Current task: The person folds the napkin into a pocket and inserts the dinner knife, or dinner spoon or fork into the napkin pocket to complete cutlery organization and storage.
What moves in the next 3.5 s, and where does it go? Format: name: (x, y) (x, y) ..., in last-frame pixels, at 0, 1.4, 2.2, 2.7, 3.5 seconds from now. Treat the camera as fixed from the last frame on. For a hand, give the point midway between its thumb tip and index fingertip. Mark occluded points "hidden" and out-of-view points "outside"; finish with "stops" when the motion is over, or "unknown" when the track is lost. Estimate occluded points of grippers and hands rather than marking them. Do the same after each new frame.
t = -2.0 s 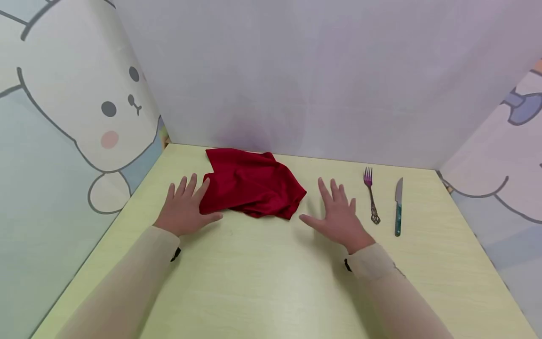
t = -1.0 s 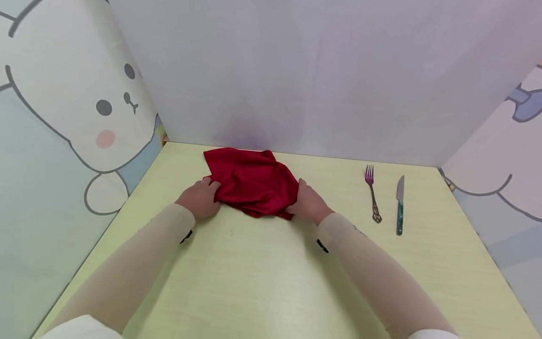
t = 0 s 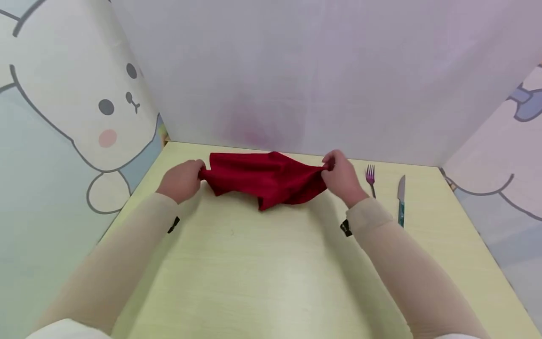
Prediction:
red satin napkin: (268, 178) (283, 178) (279, 172) (278, 173) (275, 175)
left hand: (197, 177) (200, 186) (201, 185) (201, 188) (194, 183)
right hand: (327, 166) (327, 204) (328, 175) (324, 178) (337, 175)

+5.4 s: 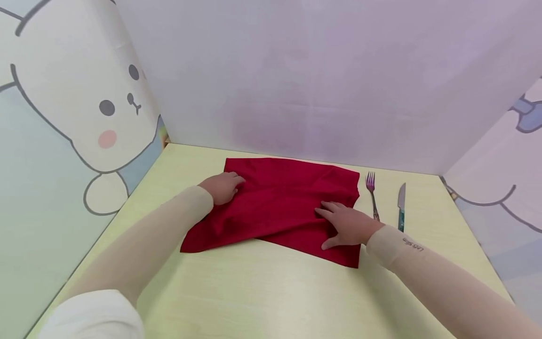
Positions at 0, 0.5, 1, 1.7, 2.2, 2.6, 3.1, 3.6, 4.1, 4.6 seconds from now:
red satin napkin: (281, 204) (282, 215) (285, 227) stops
left hand: (239, 189) (236, 194) (238, 192) (242, 205) unknown
right hand: (320, 231) (327, 248) (329, 261) (330, 211) (334, 187) (343, 175) (339, 179) (333, 179) (335, 190) (344, 170)

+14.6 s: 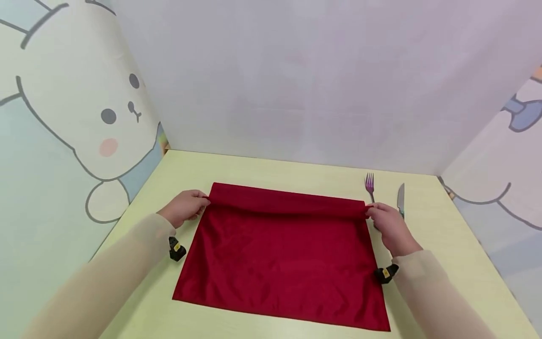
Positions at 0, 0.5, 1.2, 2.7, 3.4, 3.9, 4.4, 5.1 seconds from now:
red satin napkin: hidden (284, 247) (284, 245) (289, 227) (286, 237) (284, 240) (285, 235) (284, 232)

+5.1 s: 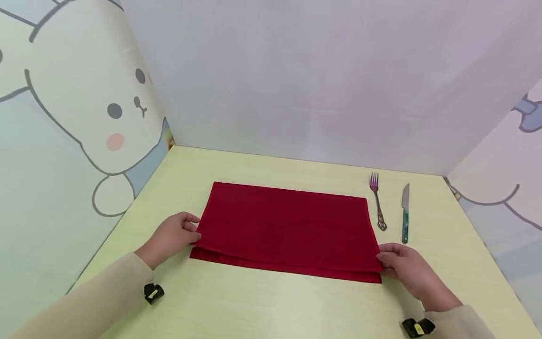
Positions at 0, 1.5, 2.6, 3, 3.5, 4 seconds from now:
left hand: (196, 232) (195, 240) (197, 247) (198, 246) (200, 253) (199, 256)
right hand: (381, 255) (376, 273) (386, 272) (388, 268) stops

